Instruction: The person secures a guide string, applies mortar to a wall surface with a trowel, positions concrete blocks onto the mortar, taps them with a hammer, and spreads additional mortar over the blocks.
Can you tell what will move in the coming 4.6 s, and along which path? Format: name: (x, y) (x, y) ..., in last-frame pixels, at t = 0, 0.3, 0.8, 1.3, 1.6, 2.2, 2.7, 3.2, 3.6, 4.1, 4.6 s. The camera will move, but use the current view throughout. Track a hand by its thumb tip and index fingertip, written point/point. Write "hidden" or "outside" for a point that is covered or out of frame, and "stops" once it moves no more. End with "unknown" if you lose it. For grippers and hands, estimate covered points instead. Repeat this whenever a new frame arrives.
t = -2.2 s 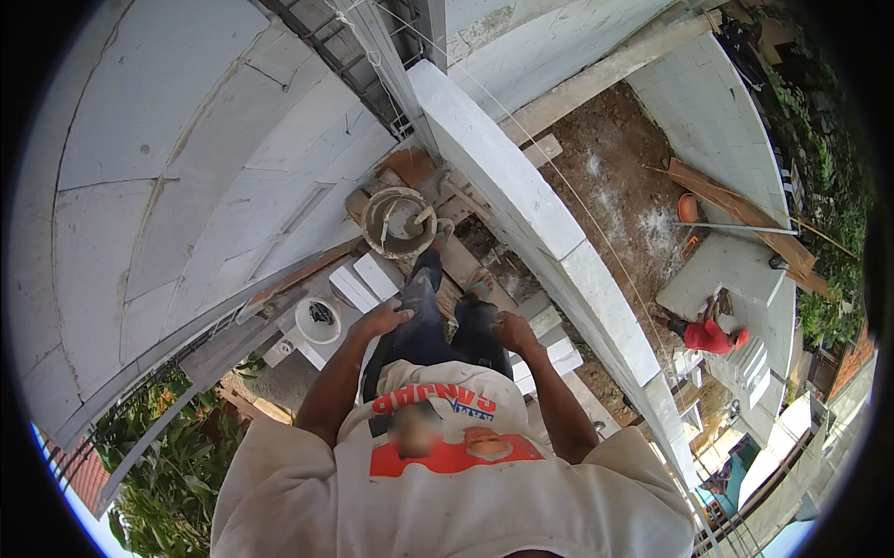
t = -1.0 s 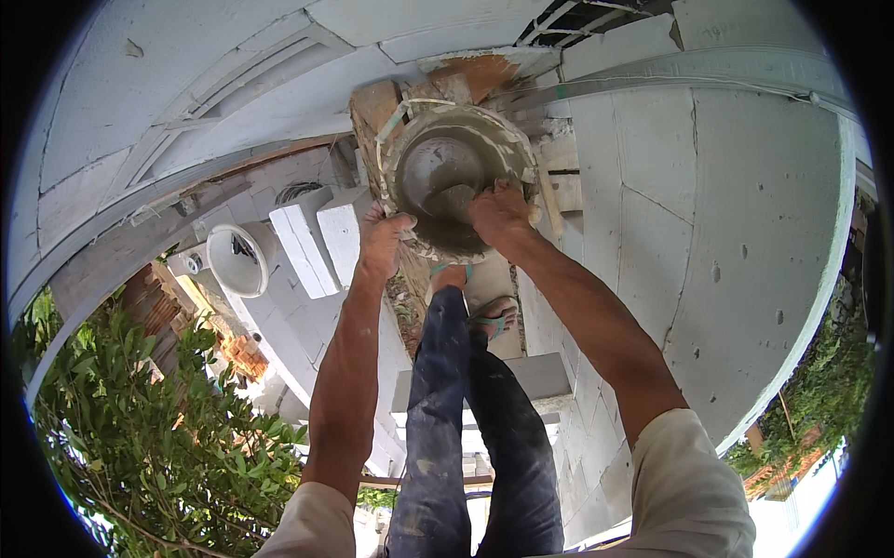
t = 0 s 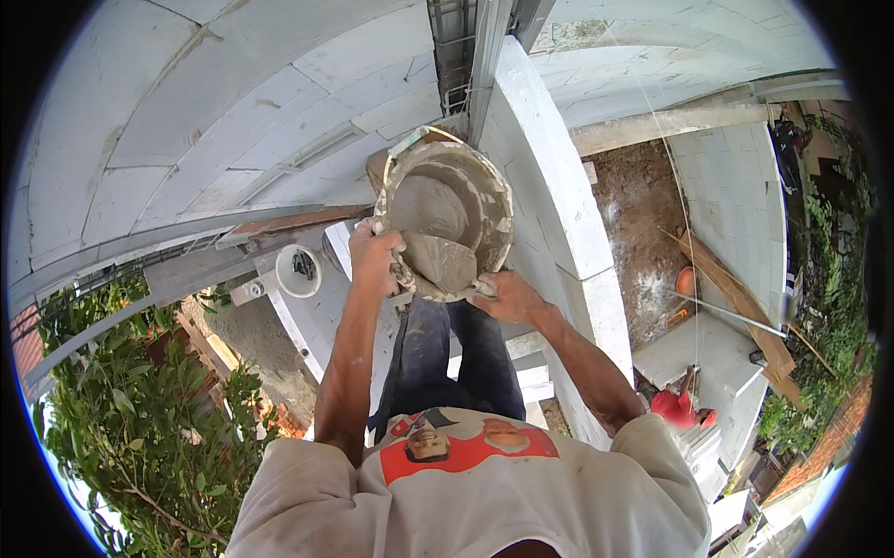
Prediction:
mortar-caked bucket: (446, 216) (443, 220) (411, 237) (408, 210) (425, 187) (473, 181) (416, 201) (395, 220) (410, 203) (446, 203) (494, 194)
wooden-handled trowel: (447, 266) (474, 231) (520, 66) (558, 160) (550, 209) (441, 239) (510, 156) (507, 90) (508, 149) (499, 234) (478, 247)
left hand: (401, 241)/(394, 226) (399, 246)/(392, 231) (369, 251)/(367, 237) (365, 221)/(364, 205) (381, 186)/(382, 171) (426, 167)/(426, 151) (370, 207)/(366, 193) (347, 230)/(346, 212) (364, 212)/(361, 196) (403, 205)/(400, 188) (447, 185)/(438, 173)
right hand: (474, 300)/(486, 290) (486, 285)/(488, 293) (510, 102)/(525, 95) (539, 202)/(555, 194) (539, 266)/(557, 252) (465, 289)/(468, 286) (511, 204)/(499, 209) (502, 137)/(510, 134) (494, 183)/(506, 179) (501, 294)/(513, 284) (505, 300)/(503, 287)

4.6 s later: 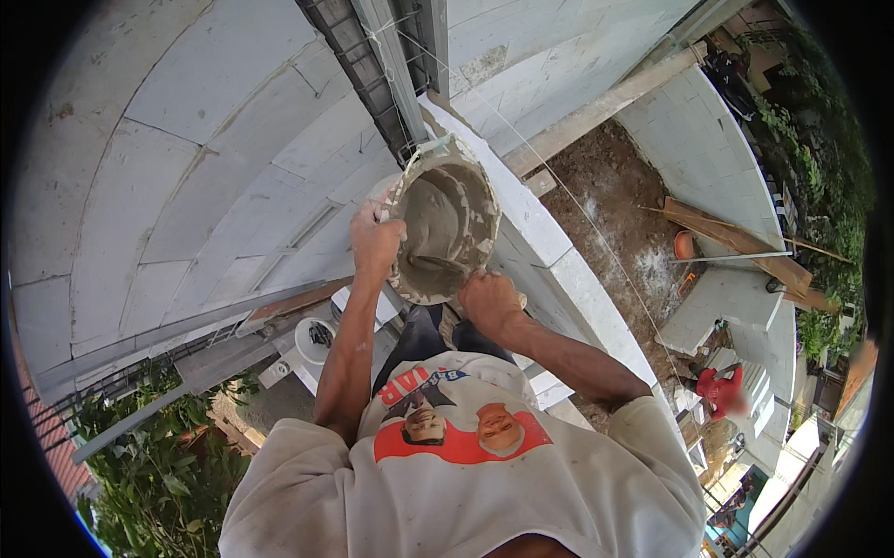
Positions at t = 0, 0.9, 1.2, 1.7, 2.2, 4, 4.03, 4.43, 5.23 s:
mortar-caked bucket: (440, 223) (425, 236) (419, 238) (390, 257) (392, 258) (446, 269) (441, 270) (415, 263) (434, 261)
wooden-handled trowel: (444, 268) (441, 273) (476, 254) (479, 226) (541, 233) (511, 238) (509, 213) (514, 206) (457, 280)
left hand: (400, 225)/(391, 219) (386, 246)/(380, 237) (378, 249)/(373, 238) (353, 267)/(348, 257) (351, 272)/(347, 262) (407, 276)/(400, 264) (404, 276)/(397, 264) (380, 274)/(375, 262) (395, 266)/(392, 254)
right hand: (474, 300)/(471, 292) (458, 309)/(461, 300) (470, 294)/(470, 293) (461, 263)/(478, 256) (521, 271)/(531, 269) (503, 279)/(506, 277) (499, 265)/(504, 263) (513, 240)/(521, 235) (471, 326)/(479, 317)

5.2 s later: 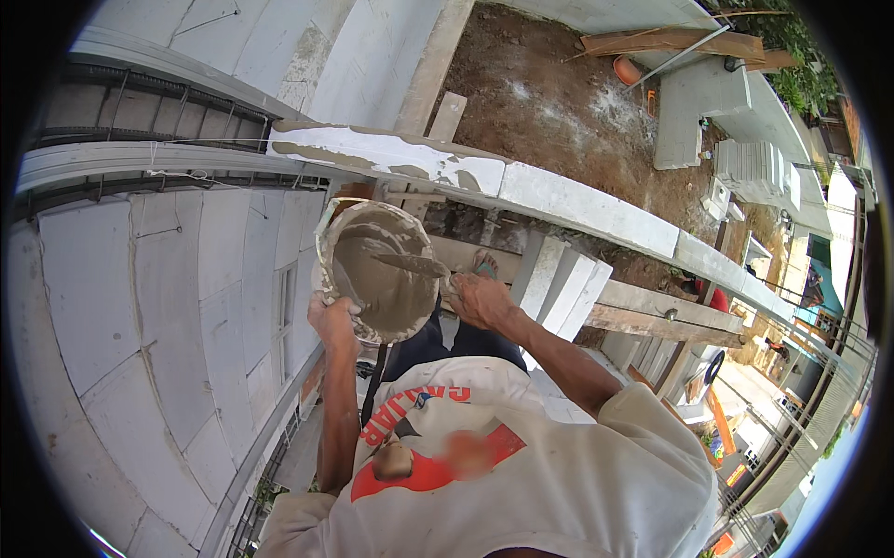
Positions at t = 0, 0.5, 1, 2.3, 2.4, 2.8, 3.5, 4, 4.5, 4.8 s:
mortar-caked bucket: (379, 271) (427, 256) (419, 275) (394, 266) (398, 264) (440, 264) (446, 292) (441, 287) (448, 286) (463, 279)
wooden-handled trowel: (416, 265) (439, 291) (483, 259) (419, 270) (423, 277) (449, 304) (528, 187) (619, 208) (511, 272) (476, 276)
left hand: (348, 302)/(338, 294) (394, 286)/(377, 284) (390, 311)/(375, 300) (364, 295)/(354, 284) (366, 295)/(356, 285) (404, 295)/(392, 286) (410, 320)/(398, 312) (402, 318)/(391, 304) (412, 315)/(398, 297) (431, 306)/(420, 289)
right hand: (458, 298)/(461, 283) (479, 306)/(480, 302) (515, 302)/(510, 296) (452, 302)/(453, 291) (452, 307)/(452, 297) (491, 340)/(499, 339) (556, 236)/(562, 214) (616, 249)/(621, 245) (521, 315)/(526, 303) (510, 312)/(512, 302)

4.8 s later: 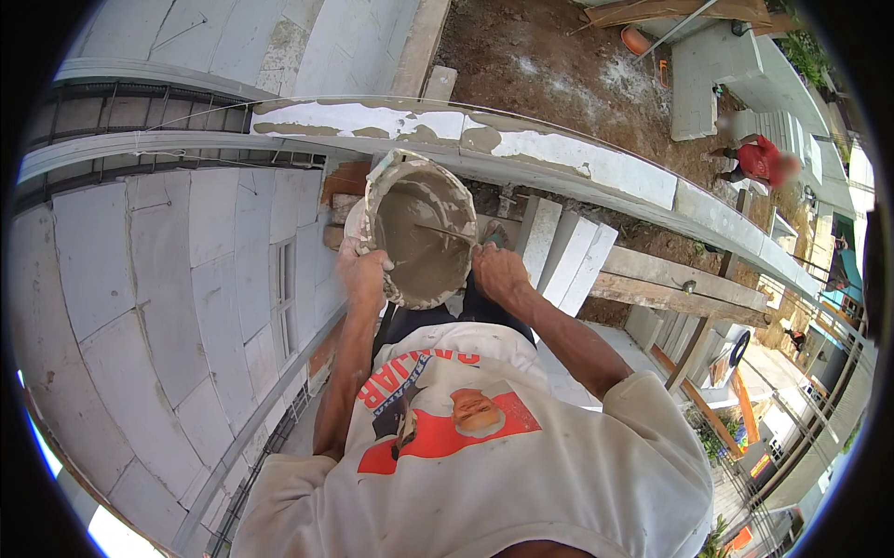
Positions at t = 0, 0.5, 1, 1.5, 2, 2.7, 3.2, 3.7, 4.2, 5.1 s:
mortar-caked bucket: (418, 230) (436, 220) (447, 235) (442, 240) (388, 241) (358, 241) (361, 252) stops
wooden-handled trowel: (450, 234) (446, 264) (585, 192) (517, 191) (443, 229) (369, 227) (375, 242) stops
white concrete block: hidden hidden hidden hidden (375, 306) (375, 306) (375, 306) (375, 305) (384, 341) (347, 255)
left hand: (384, 258)/(373, 241) (394, 252)/(379, 240) (395, 262)/(387, 251) (402, 280)/(390, 274) (400, 267)/(390, 265) (375, 265)/(370, 265) (387, 300)/(372, 318) (387, 299)/(374, 317) (382, 361)/(386, 359) (345, 287)/(359, 260)
right hand: (481, 267)/(483, 258) (486, 292)/(486, 281) (568, 237)/(572, 230) (531, 229)/(532, 215) (462, 258)/(468, 248) (378, 234)/(385, 230) (405, 244)/(397, 233) (482, 257)/(483, 246) (439, 284)/(437, 270) (356, 258)/(329, 181)

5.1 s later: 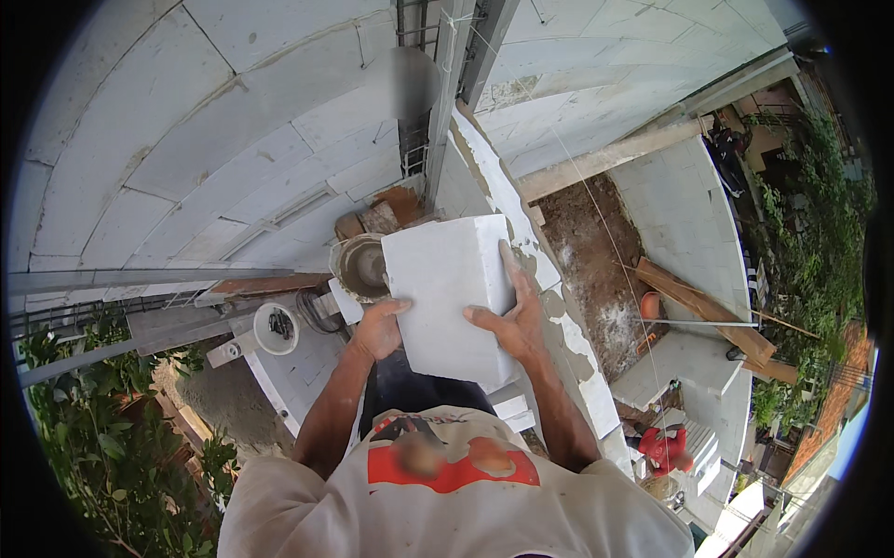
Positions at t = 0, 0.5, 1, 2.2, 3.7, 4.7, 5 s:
white concrete block: (451, 296) (511, 160) (500, 140) (486, 139) (509, 147) (506, 150) (490, 136)
left hand: (402, 303)/(423, 295) (337, 360)/(337, 351) (328, 380)/(327, 377) (335, 363)/(336, 360) (365, 340)/(368, 338) (359, 320)/(362, 321) (360, 295)/(360, 298)
right hand: (471, 312)/(505, 244) (511, 166)/(531, 110) (490, 133)/(500, 85) (472, 122)/(489, 86) (480, 139)/(495, 100) (480, 141)/(490, 102) (476, 133)/(486, 89)

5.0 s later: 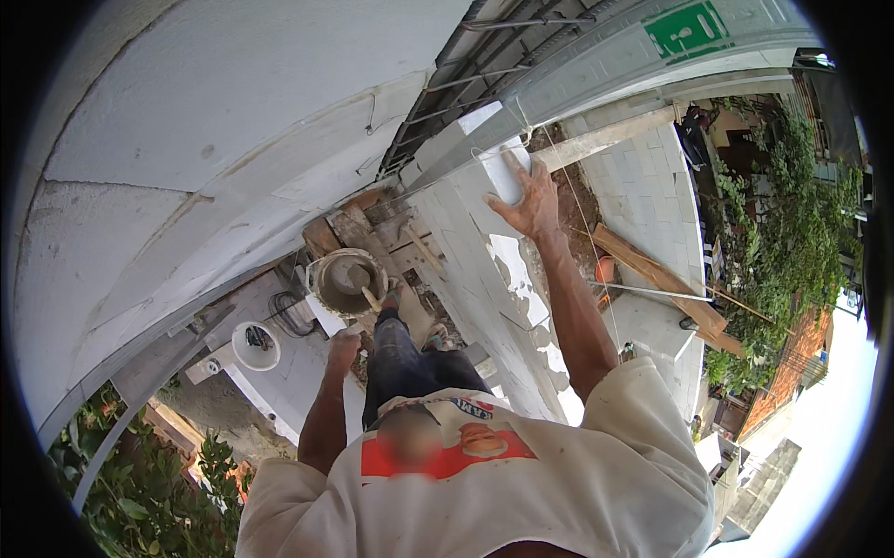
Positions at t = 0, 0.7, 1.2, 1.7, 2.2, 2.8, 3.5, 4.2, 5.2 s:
white concrete block: (486, 156) (473, 164) (470, 159) (463, 153) (553, 172) stops
wooden-handled claw hammer: (422, 246) (422, 246) (422, 246) (422, 246) (422, 246) (422, 246) (412, 246) (633, 364) (593, 180)
left hand: (360, 335)/(359, 337) (471, 198)/(466, 198) (471, 194)/(466, 196) (471, 193)/(465, 195) (450, 250)/(441, 244) (414, 383)/(395, 365) (413, 378)/(397, 365) (459, 224)/(447, 214) (501, 186)/(490, 185)
right hand: (496, 202)/(514, 152) (506, 230)/(536, 181) (502, 227)/(535, 181) (505, 232)/(535, 178) (518, 246)/(552, 205) (439, 345)/(446, 345) (422, 267)/(429, 267) (527, 389)/(533, 365) (549, 212)/(550, 173)

